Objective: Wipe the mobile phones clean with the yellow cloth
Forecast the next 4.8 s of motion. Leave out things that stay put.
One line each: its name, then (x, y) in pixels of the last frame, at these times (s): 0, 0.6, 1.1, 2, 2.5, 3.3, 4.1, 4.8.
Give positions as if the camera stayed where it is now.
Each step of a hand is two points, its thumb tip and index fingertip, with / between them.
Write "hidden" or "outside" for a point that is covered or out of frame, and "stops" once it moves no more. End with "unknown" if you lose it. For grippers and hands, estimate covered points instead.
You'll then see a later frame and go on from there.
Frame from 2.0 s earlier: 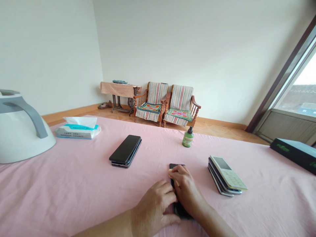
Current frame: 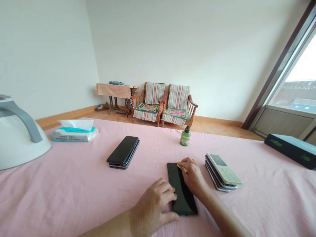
yellow cloth: (180, 167) (182, 169) (183, 166) (187, 188) (178, 178) (183, 199) (174, 186) (179, 203)
left hand: (182, 224)/(180, 202) (182, 221)/(181, 201) (182, 222)/(181, 201) (181, 224)/(179, 203) (180, 225)/(172, 176) (180, 226)/(172, 178) (178, 223)/(169, 171) (177, 224)/(174, 181)
right hand: (183, 167)/(177, 171) (187, 171)/(179, 173) (183, 165)/(179, 167) (187, 181)/(181, 184) (180, 176)/(175, 179) (179, 197)/(173, 199) (174, 184)/(166, 187) (181, 200)/(171, 207)

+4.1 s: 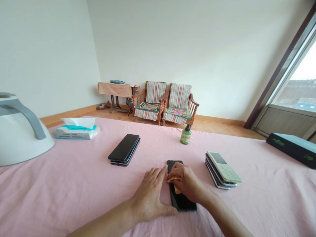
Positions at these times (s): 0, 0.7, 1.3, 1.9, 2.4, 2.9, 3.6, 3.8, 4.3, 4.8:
smartphone with blue back: (180, 185) (179, 183) (182, 187) (183, 185) (183, 185) (183, 187) (183, 186) (183, 186) (183, 183) (174, 178)
yellow cloth: (174, 183) (179, 200) (203, 228) (188, 215) (193, 214) (198, 211) (202, 211) (207, 209) (206, 206) (193, 207)
left hand: (178, 219)/(170, 169) (177, 219)/(174, 178) (177, 223)/(175, 176) (184, 221)/(181, 193) (181, 219)/(182, 193) (181, 219)/(182, 192) (182, 219)/(182, 191) (181, 219)/(184, 192) (178, 212)/(185, 199) (175, 198)/(175, 198)
right hand: (174, 181)/(166, 184) (181, 197)/(171, 203) (201, 221)/(191, 230) (191, 217)/(184, 223) (198, 217)/(189, 219) (202, 216)/(193, 213) (206, 212)/(199, 209) (201, 200)/(198, 197) (195, 188)/(197, 189) (183, 189)/(186, 187)

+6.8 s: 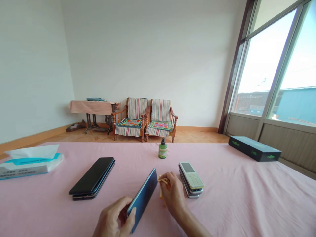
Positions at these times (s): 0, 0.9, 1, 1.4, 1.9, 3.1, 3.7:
smartphone with blue back: hidden (144, 199) (143, 199) (143, 199) (143, 200) (144, 194) (137, 193)
yellow cloth: (162, 185) (161, 192) (161, 192) (161, 192) (160, 193) (162, 190) (153, 194)
right hand: (164, 180)/(159, 181) (162, 186)/(157, 187) (162, 186)/(157, 187) (161, 187)/(157, 188) (161, 187)/(157, 189) (161, 185)/(159, 188) (156, 197)/(150, 191)

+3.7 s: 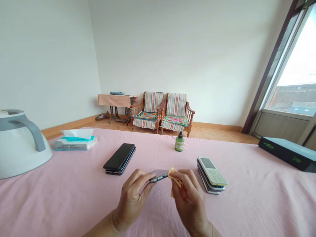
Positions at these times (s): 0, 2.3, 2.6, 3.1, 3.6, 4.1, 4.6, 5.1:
yellow cloth: (174, 180) (170, 188) (173, 191) (166, 193) (164, 193) (168, 190) (169, 191) (166, 191)
right hand: (176, 182)/(171, 177) (170, 180)/(166, 182) (173, 181)/(169, 180) (170, 187)/(162, 184) (168, 187)/(161, 186) (170, 185)/(163, 180) (170, 187)/(162, 184) (168, 188)/(162, 182)

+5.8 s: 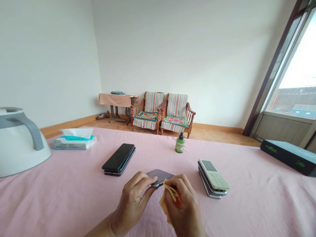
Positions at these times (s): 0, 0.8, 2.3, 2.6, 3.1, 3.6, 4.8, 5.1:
smartphone with blue back: (159, 177) (160, 177) (163, 182) (164, 190) (164, 191) (163, 189) (163, 192) (164, 193)
yellow cloth: (167, 197) (161, 196) (182, 197) (179, 195) (171, 196) (171, 193) (169, 204) (168, 198)
left hand: (155, 184)/(159, 180) (155, 187)/(160, 181) (153, 192)/(160, 187) (150, 207)/(162, 203) (151, 201)/(160, 181) (158, 192)/(159, 173) (157, 198)/(160, 174) (157, 201)/(161, 177)
right hand: (169, 189)/(165, 189) (165, 195)/(157, 190) (180, 175)/(182, 179) (176, 187)/(174, 188) (175, 197)/(165, 194) (174, 195)/(166, 191) (173, 203)/(162, 204) (173, 200)/(162, 200)

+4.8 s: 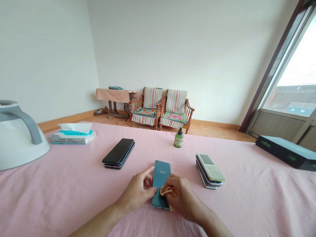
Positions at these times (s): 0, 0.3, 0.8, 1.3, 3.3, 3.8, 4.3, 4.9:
yellow cloth: (167, 194) (166, 188) (163, 169) (162, 166) hidden hidden (163, 185) (163, 185)
left hand: (156, 189)/(159, 167) (156, 192)/(159, 169) (156, 197)/(158, 184) (157, 196)/(158, 181) (161, 186)/(159, 169) (164, 189)/(161, 171) (162, 186)/(161, 171) (160, 184)/(159, 167)
right hand: (171, 193)/(161, 194) (171, 190)/(161, 190) (166, 168)/(159, 169) (164, 164)/(158, 166) unknown

